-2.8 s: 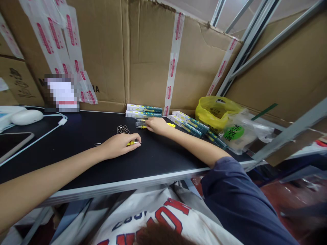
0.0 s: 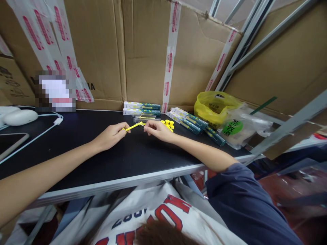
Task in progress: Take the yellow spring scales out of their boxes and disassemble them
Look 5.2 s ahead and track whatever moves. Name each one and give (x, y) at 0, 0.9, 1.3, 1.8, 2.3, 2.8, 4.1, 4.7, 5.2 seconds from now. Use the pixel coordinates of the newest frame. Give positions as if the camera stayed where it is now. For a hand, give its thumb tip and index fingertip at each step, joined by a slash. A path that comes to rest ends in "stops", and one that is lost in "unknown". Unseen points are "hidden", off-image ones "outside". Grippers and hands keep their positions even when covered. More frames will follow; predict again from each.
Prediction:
yellow plunger rod with metal tip: (133, 127) (129, 134) (129, 133) (133, 144) (131, 139) stops
metal wire hook: (144, 125) (140, 135) (139, 135) (143, 140) (140, 136) (140, 130) stops
left hand: (127, 131)/(129, 133) (136, 136)/(133, 134) (136, 135)/(132, 132) (139, 147)/(139, 147) (137, 141)/(137, 139) (137, 137)/(137, 131) (135, 140)/(139, 130) (136, 139)/(139, 129) (137, 139)/(141, 129)
right hand: (143, 129)/(146, 132) (139, 143)/(145, 141) (138, 141)/(144, 143) (140, 132)/(146, 136) (138, 135)/(143, 139) (137, 139)/(141, 145) (136, 141)/(141, 148) (136, 140)/(142, 148) (137, 139)/(143, 145)

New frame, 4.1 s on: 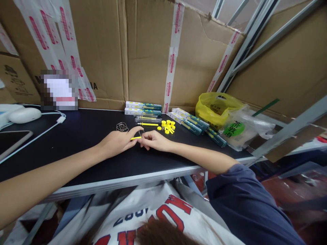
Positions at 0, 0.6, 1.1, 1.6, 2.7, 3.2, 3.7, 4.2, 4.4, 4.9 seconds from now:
yellow plunger rod with metal tip: (134, 138) (136, 138) (133, 138) (139, 132) (140, 132) (142, 131) (141, 133) (141, 130) (141, 130) (138, 133)
metal wire hook: (141, 133) (142, 133) (142, 132) (144, 127) stops
left hand: (136, 140)/(140, 130) (137, 139)/(140, 129) (139, 139)/(143, 128) (141, 131)/(144, 121) (139, 134)/(139, 132) (140, 133)/(137, 135) (140, 134)/(138, 133) (139, 134)/(139, 131) (139, 134)/(138, 134) (139, 134)/(143, 121)
right hand: (137, 141)/(142, 147) (137, 140)/(143, 147) (139, 138)/(144, 145) (143, 130)/(146, 137) (140, 132)/(146, 139) (141, 133)/(148, 139) (142, 134)/(150, 138) (141, 135)/(145, 140) stops

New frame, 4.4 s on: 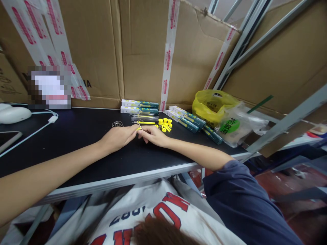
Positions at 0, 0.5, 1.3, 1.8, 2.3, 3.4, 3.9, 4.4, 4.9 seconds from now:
yellow plunger rod with metal tip: (138, 129) (135, 132) (135, 133) (135, 133) (138, 130) (139, 130) (139, 128) (139, 126) (129, 120)
metal wire hook: (140, 127) (140, 128) (140, 128) (140, 129) (140, 126) (140, 126) (141, 128) (141, 125) (150, 120)
left hand: (135, 132)/(135, 133) (136, 133)/(140, 119) (134, 134)/(136, 124) (135, 134)/(138, 123) (136, 131)/(132, 133) (136, 131)/(131, 133) (136, 131)/(133, 133) (133, 129)/(132, 130) (127, 121)/(122, 121)
right hand: (137, 132)/(140, 138) (136, 132)/(141, 139) (136, 136)/(145, 138) (135, 134)/(141, 140) (136, 131)/(143, 139) (142, 134)/(146, 138) (144, 134)/(148, 138) (140, 131)/(144, 137) (151, 122)/(155, 127)

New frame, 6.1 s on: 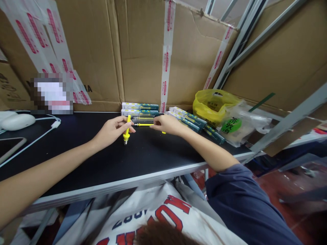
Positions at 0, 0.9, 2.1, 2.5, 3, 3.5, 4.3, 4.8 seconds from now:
yellow plunger rod with metal tip: (127, 130) (139, 132) (133, 128) (118, 128) (126, 126) (151, 126) (149, 125) (146, 123)
left hand: (134, 123)/(133, 125) (140, 135)/(142, 126) (135, 131)/(132, 133) (126, 118)/(124, 121) (129, 118)/(132, 119) (148, 130)/(151, 128) (149, 131)/(150, 129) (150, 132)/(151, 132)
right hand: (151, 127)/(156, 127) (136, 136)/(136, 133) (154, 129)/(155, 127) (158, 132)/(158, 128) (153, 123)/(154, 122) (149, 116)/(148, 116) (146, 115)/(144, 113) (148, 121)/(148, 121)

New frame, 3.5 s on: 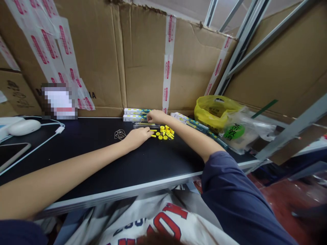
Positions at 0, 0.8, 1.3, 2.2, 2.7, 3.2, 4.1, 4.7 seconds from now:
yellow plunger rod with metal tip: (152, 131) (150, 131) (147, 128) (146, 131) stops
long white and green box: (142, 111) (142, 111) (142, 111) (142, 111) (142, 111) (141, 110) (153, 122) (153, 123)
left hand: (148, 136)/(152, 134) (150, 136)/(151, 135) (150, 138)/(152, 138) (141, 145)/(145, 143) (145, 145)/(147, 138) (145, 144)/(147, 138) (135, 125)/(135, 120) (134, 127)/(133, 121)
right hand: (150, 121)/(149, 121) (147, 121)/(145, 119) (149, 126)/(149, 126) (147, 128)/(149, 125) (149, 115)/(147, 110) (150, 114)/(147, 108) (166, 125)/(164, 119) (166, 125)/(163, 119)

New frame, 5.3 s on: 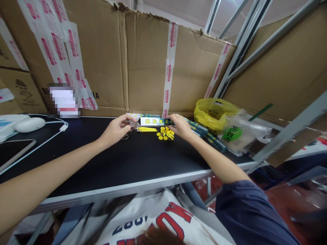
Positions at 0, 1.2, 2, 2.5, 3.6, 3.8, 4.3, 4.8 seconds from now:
long white and green box: (158, 121) (154, 122) (150, 114) (158, 119) (180, 113) (183, 118) (183, 120) (184, 120)
yellow spring scale with clear tube: hidden hidden hidden (135, 131) (132, 112) (134, 114) (140, 122) (138, 123)
left hand: (132, 127)/(136, 122) (134, 124)/(134, 119) (136, 128)/(136, 128) (140, 132)/(139, 131) (119, 115)/(116, 116) (120, 116)/(117, 117) (124, 119)/(121, 120) (123, 119)/(122, 121)
right hand: (168, 125)/(165, 120) (164, 129)/(162, 123) (157, 107)/(151, 107) (170, 116)/(164, 111) (187, 120)/(189, 116) (187, 123)/(191, 121) (182, 125)/(185, 120) (154, 127)/(154, 125)

